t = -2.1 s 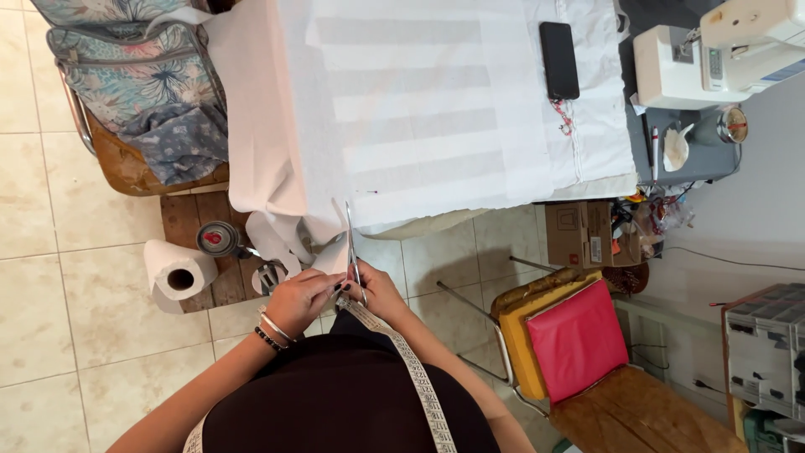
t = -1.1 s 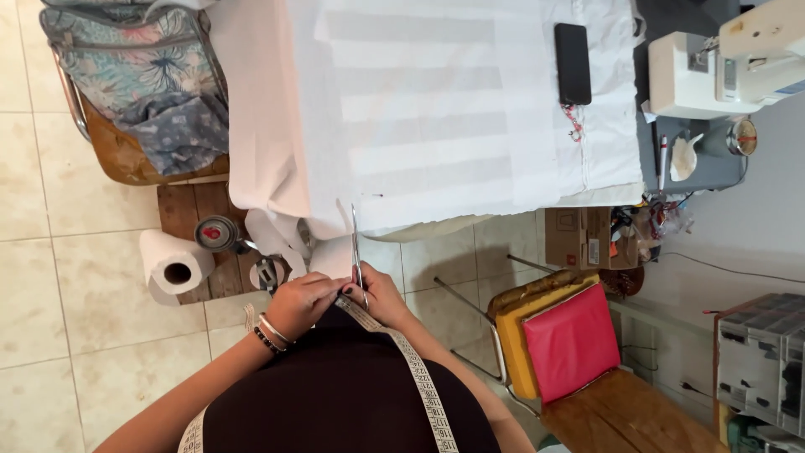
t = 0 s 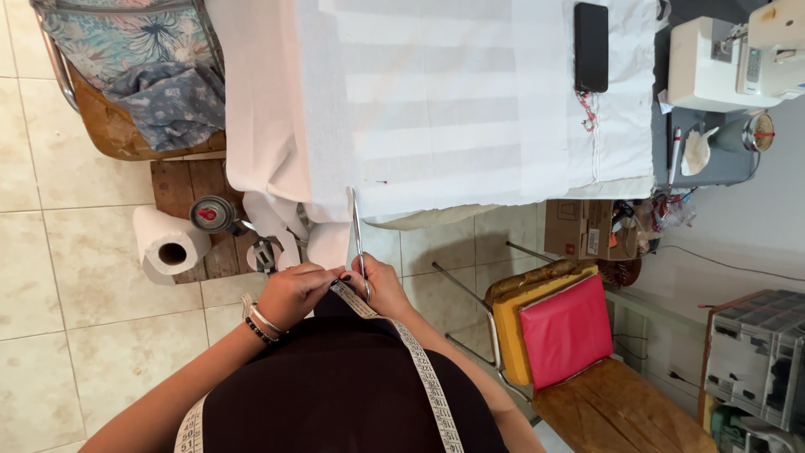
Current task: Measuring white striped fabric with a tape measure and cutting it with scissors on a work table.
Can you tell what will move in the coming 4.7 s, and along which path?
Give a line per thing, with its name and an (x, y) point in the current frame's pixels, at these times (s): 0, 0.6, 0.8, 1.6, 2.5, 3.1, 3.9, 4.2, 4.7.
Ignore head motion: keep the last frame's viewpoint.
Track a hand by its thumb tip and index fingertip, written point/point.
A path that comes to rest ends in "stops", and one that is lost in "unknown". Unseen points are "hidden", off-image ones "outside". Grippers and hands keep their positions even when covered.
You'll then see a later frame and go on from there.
metal scissors: (358, 239) (354, 221) (356, 220) (357, 207) (353, 191) (354, 172) (350, 152) (350, 133) (351, 120)
white striped fabric: (421, 78) (420, 75) (422, 73) (422, 68) stops
left hand: (331, 281)/(342, 276) (328, 281)/(341, 275) (328, 281)/(340, 276) (331, 282)/(343, 273) (342, 277)/(351, 272) (342, 268)/(347, 267) (338, 264)/(344, 263) (335, 262)/(343, 261) (333, 260)/(339, 261)
right hand: (342, 273)/(355, 276) (340, 254)/(350, 258) (339, 252)/(351, 256) (339, 231)/(355, 240) (336, 214)/(351, 229) (339, 195)/(353, 211) (333, 174)/(348, 193) (332, 154)/(347, 178) (332, 146)/(352, 162)

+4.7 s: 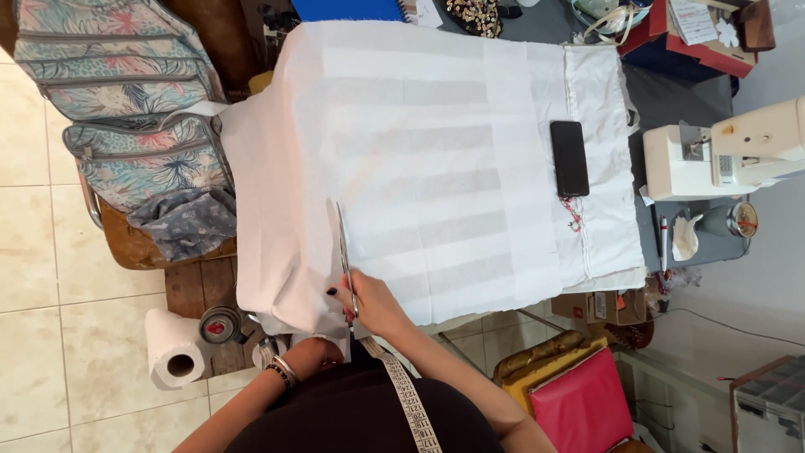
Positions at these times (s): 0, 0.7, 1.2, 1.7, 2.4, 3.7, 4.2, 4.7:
metal scissors: (346, 260) (344, 241) (341, 233) (341, 221) (338, 206) (333, 170) (329, 160) (327, 146)
left hand: (333, 367)/(339, 369) (332, 366)/(337, 366) (299, 343)/(309, 345) (289, 188)/(286, 158) (298, 162)/(290, 141) (297, 171)/(287, 148) stops
right hand: (328, 288)/(348, 298) (326, 266)/(343, 278) (324, 256)/(339, 271) (324, 243)/(338, 260) (322, 228)/(339, 245) (319, 191)/(332, 210) (315, 184)/(326, 200) (315, 172)/(327, 189)

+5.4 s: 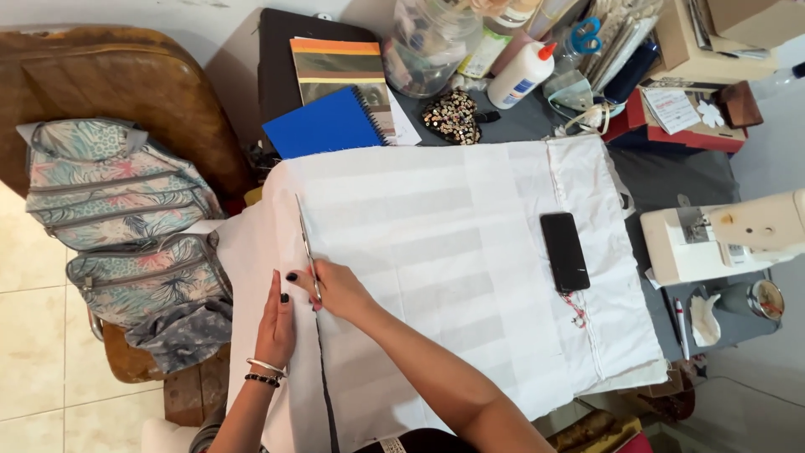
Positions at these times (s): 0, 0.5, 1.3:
metal scissors: (308, 249) (305, 240) (302, 221)
right hand: (300, 281)/(311, 295) (285, 263)/(309, 276) (281, 237)/(306, 255)

